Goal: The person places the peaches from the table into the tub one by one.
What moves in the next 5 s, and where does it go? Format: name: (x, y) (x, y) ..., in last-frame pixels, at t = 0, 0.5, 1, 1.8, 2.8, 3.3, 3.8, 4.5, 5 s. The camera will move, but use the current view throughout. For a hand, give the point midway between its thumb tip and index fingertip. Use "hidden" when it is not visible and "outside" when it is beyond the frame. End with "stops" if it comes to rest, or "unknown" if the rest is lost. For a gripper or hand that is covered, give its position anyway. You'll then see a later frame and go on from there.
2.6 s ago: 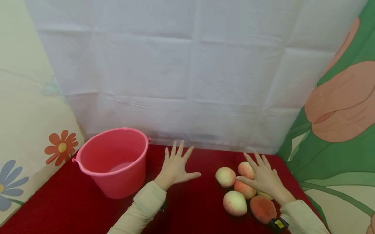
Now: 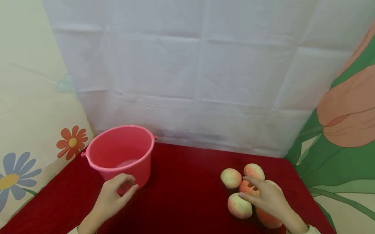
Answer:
pink plastic bucket: (121, 159) (121, 159) (121, 158) (127, 161) (144, 165) stops
left hand: (135, 188) (108, 178) (95, 165) (98, 165) (115, 166) (123, 172) stops
right hand: (243, 189) (242, 190) (241, 191) (243, 192) (244, 195) (241, 199) (237, 213) (236, 209) (236, 206)

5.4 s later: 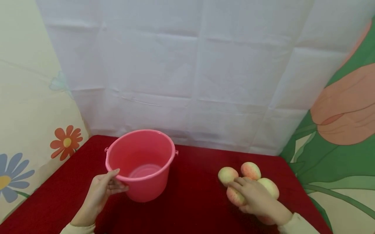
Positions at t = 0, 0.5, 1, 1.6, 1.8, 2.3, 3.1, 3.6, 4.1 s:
pink and yellow speckled peach: (238, 194) (240, 187) (240, 180) (239, 172) (239, 169) (238, 162) (230, 152) (219, 150) (209, 146)
right hand: (236, 198) (239, 191) (238, 182) (239, 174) (240, 171) (238, 164) (229, 155) (218, 152) (208, 150)

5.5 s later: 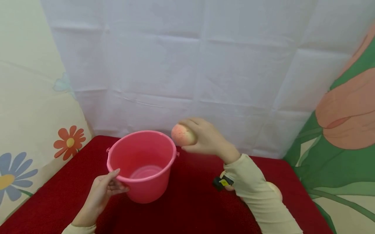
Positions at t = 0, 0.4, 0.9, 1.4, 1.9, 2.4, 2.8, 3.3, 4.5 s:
pink and yellow speckled peach: (184, 135) (174, 134) (164, 135) (155, 140) (147, 145) (143, 176) stops
right hand: (181, 137) (171, 137) (160, 138) (151, 141) (144, 146) (142, 148) (149, 152) (161, 151) (191, 161)

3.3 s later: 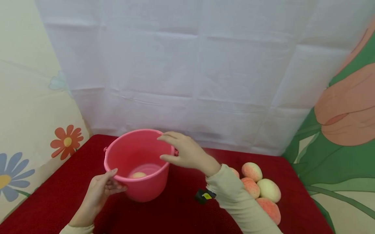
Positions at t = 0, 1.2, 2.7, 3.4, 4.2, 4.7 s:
right hand: (159, 150) (189, 160) (216, 175) (222, 179) (224, 183) (225, 179)

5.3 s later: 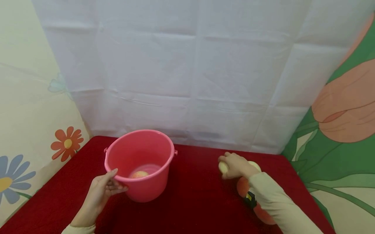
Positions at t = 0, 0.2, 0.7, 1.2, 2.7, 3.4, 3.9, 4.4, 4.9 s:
pale yellow peach: (227, 167) (227, 166) (228, 163) (228, 160) (230, 152) (230, 149) (229, 145) (226, 141) (223, 137)
right hand: (224, 172) (224, 172) (224, 168) (224, 165) (226, 156) (225, 152) (224, 147) (221, 143) (219, 139)

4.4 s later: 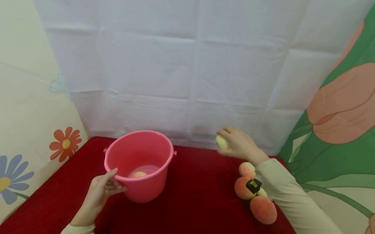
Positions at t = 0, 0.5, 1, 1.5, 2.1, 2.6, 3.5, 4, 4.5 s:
pale yellow peach: (225, 142) (222, 138) (223, 134) (218, 133) (210, 131) (204, 131) (187, 130) (178, 129) (165, 132)
right hand: (220, 144) (217, 140) (217, 135) (213, 134) (205, 133) (199, 134) (181, 131) (171, 131) (159, 134)

